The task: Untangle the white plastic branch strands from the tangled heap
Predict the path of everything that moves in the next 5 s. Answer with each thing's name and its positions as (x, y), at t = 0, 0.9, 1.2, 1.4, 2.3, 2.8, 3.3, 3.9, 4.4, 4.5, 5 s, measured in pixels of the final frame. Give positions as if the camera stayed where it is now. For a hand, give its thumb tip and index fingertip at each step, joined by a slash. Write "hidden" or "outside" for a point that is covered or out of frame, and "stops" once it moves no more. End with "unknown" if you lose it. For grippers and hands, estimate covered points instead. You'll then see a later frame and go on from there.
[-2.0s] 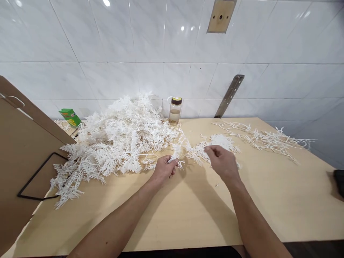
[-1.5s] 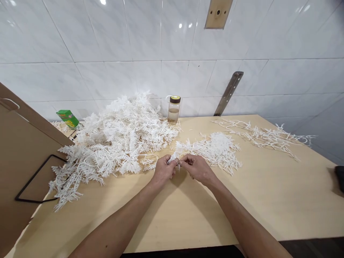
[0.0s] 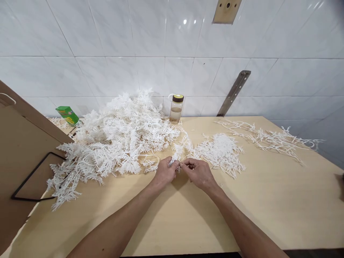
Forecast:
right hand: (182, 164)/(181, 168) (193, 155)/(193, 159) (221, 147)/(223, 144) (196, 157)/(196, 160) (183, 165)/(181, 169) (185, 165)/(186, 169) (181, 160)/(183, 166) (180, 165)/(180, 169) (195, 157)/(195, 160) (211, 152)/(209, 153) (198, 154)/(194, 158)

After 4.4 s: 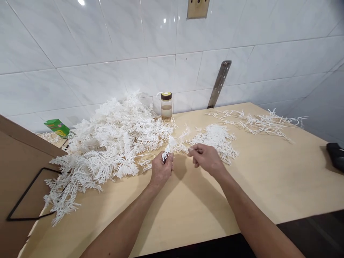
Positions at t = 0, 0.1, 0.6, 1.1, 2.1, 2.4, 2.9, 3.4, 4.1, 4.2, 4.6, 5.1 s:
white plastic branch: (173, 146) (172, 145) (173, 146) (178, 147) (181, 158) (177, 155) (175, 156) stops
left hand: (173, 153)/(171, 160) (174, 154)/(171, 161) (175, 159)/(171, 166) (173, 172)/(181, 169) (181, 158)/(180, 163) (170, 150)/(168, 155) (164, 147)/(164, 152) (178, 154)/(177, 160) (178, 154)/(176, 161) (178, 155)/(176, 161) (179, 156)/(175, 161) (181, 157)/(180, 160)
right hand: (189, 150)/(190, 154) (203, 143)/(203, 145) (190, 147)/(188, 152) (181, 156)/(182, 161) (186, 160)/(187, 160) (187, 158)/(189, 156) (185, 163)/(184, 159) (181, 159)/(185, 159) (180, 160)/(181, 160) (180, 161)/(181, 160) (183, 160)/(183, 157) (182, 157)/(182, 157)

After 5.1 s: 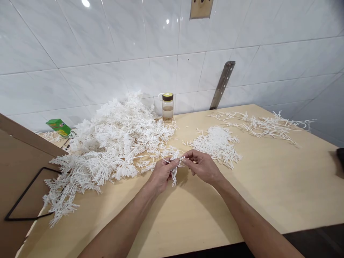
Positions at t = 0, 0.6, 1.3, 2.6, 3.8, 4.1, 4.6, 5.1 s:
right hand: (183, 160)/(183, 159) (184, 161)/(185, 163) (185, 161)/(184, 163) (182, 162)/(180, 162) (185, 157)/(184, 158) (181, 159)/(179, 160) (191, 155)/(190, 158) (183, 159)/(183, 158)

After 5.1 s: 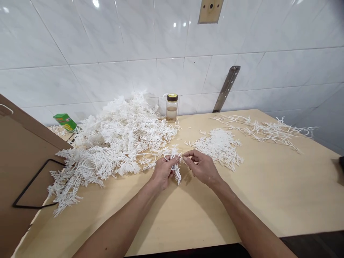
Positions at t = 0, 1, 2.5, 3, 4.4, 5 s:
right hand: (186, 158)/(185, 157) (196, 155)/(197, 157) (182, 161)/(180, 160) (183, 161)/(182, 161) (203, 150)/(205, 148) (178, 161)/(177, 161)

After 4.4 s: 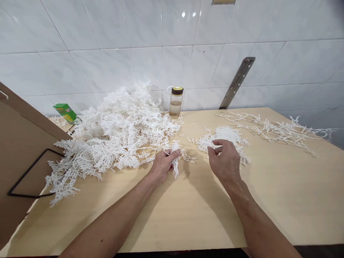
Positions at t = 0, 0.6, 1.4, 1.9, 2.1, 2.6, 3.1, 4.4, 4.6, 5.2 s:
left hand: (182, 150)/(176, 159) (183, 149)/(178, 157) (184, 153)/(179, 160) (183, 151)/(180, 158) (184, 153)/(182, 157) (190, 159)/(184, 163) (186, 156)/(180, 157) (186, 157)/(184, 159) (188, 158)/(187, 161) (185, 159)/(185, 163)
right hand: (207, 148)/(210, 146) (181, 158)/(179, 158) (196, 151)/(195, 153) (219, 142)/(219, 141) (212, 143)/(213, 144) (190, 155)/(188, 148) (189, 156)/(189, 155) (193, 153)/(189, 151) (189, 156)/(186, 155) (189, 158)/(188, 159)

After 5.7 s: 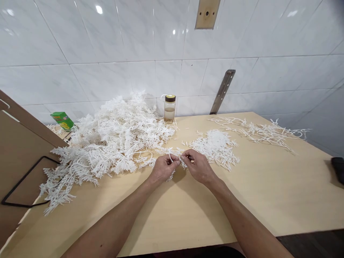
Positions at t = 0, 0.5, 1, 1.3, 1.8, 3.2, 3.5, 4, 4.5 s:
left hand: (181, 162)/(179, 163) (178, 164)/(177, 167) (182, 162)/(179, 164) (181, 162)/(177, 164) (183, 165)/(180, 167) (180, 162)/(178, 165) (180, 166)/(179, 170) (182, 160)/(177, 163) (180, 158)/(176, 162)
right hand: (183, 157)/(183, 160) (183, 158)/(182, 162) (182, 157)/(182, 160) (182, 157)/(182, 160) (192, 152)/(190, 155) (183, 162)/(183, 165) (184, 163)/(183, 166) (202, 146)/(204, 147) (183, 159)/(180, 163)

